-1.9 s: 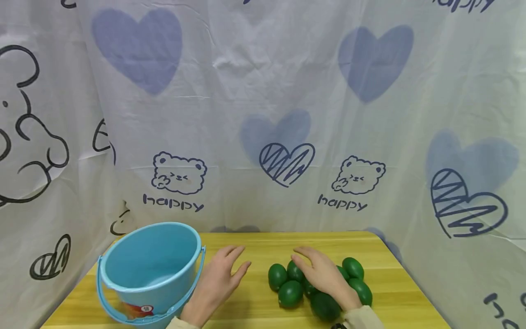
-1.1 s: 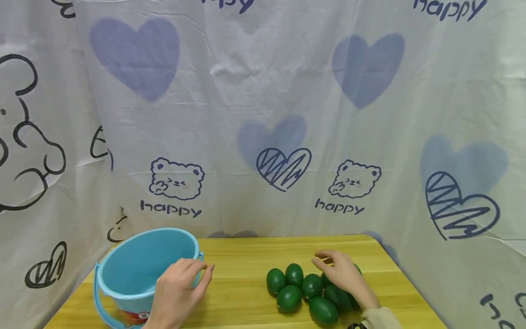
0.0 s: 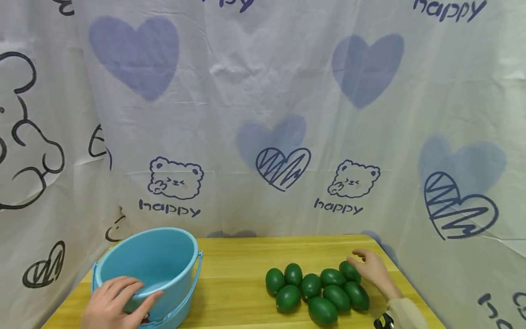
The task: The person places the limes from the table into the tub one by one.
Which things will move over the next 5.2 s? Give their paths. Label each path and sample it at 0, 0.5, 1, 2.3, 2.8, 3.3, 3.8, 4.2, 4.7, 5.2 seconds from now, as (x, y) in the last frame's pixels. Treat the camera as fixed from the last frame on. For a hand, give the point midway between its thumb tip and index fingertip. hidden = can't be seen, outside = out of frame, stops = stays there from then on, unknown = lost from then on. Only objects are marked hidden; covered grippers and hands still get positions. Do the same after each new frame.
green lime: (349, 271) (349, 271) (348, 271) (335, 244) (302, 240) (272, 250) (242, 250) (218, 244) (200, 237) (184, 247)
left hand: (160, 284) (140, 288) (142, 286) (140, 291) (140, 289) (142, 290) stops
right hand: (343, 250) (342, 257) (340, 262) (321, 240) (289, 239) (261, 249) (231, 247) (208, 242) (192, 235) (178, 243)

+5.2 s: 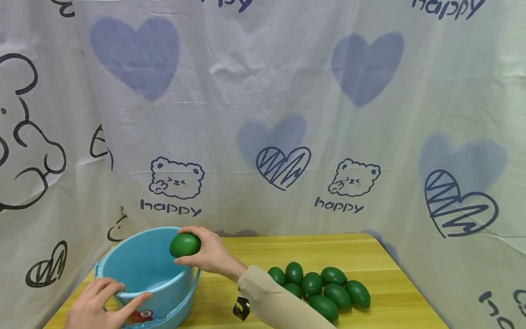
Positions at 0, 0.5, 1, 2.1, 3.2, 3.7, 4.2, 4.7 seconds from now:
green lime: (185, 246) (179, 251) (177, 254) (166, 280) stops
right hand: (179, 242) (173, 248) (173, 250) (183, 244) (239, 243) (265, 242) (278, 241) (293, 241)

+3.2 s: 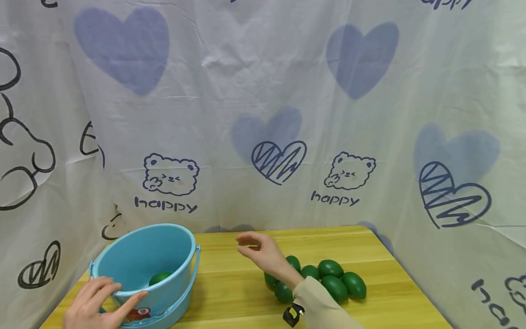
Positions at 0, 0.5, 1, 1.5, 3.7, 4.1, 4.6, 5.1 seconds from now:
green lime: (353, 285) (353, 285) (353, 285) (353, 285) (353, 285) (354, 283) (360, 266) (351, 254)
right hand: (236, 240) (262, 238) (275, 236) (290, 235) (344, 272) (344, 267) (347, 253) (336, 245)

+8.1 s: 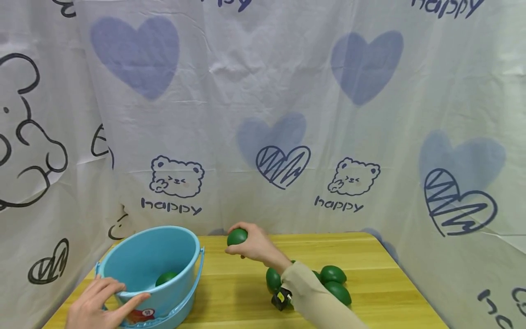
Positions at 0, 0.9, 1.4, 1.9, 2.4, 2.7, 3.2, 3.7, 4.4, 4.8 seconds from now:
green lime: (238, 239) (208, 244) (194, 246) (185, 245) (178, 247) (177, 250) (176, 251) (175, 252) (161, 283) (161, 283)
right hand: (227, 238) (202, 244) (190, 245) (181, 243) (176, 244) (172, 248) (171, 250) (171, 250) (174, 250) (175, 249)

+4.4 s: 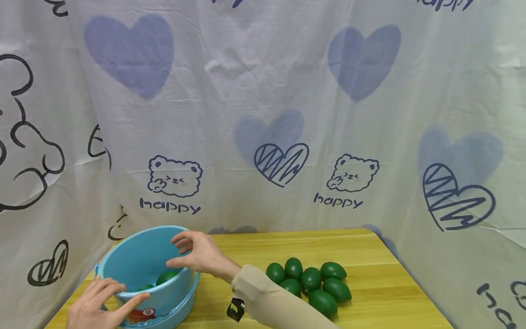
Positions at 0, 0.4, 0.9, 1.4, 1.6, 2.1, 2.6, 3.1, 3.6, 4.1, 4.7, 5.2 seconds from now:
green lime: (323, 303) (323, 303) (323, 303) (323, 303) (323, 303) (323, 303) (323, 303) (323, 303) (323, 303) (318, 304) (313, 303) (309, 283)
right hand: (173, 249) (174, 248) (190, 242) (214, 245) (223, 247) (241, 247) (265, 251) (289, 263) (305, 282) (308, 293) (306, 295) (300, 276)

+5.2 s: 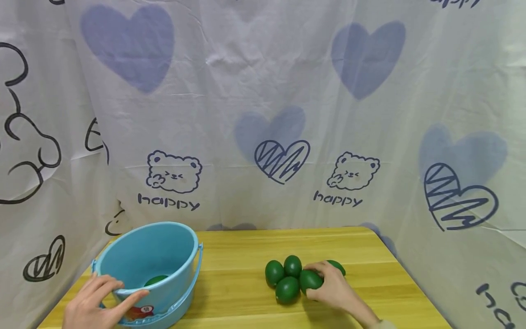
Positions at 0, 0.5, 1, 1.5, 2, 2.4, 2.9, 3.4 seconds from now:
green lime: (312, 282) (300, 267) (285, 257) (261, 255) (241, 253) (229, 250) (216, 245) (209, 240)
right hand: (300, 274) (288, 262) (273, 250) (248, 245) (229, 243) (218, 241) (206, 237) (197, 235)

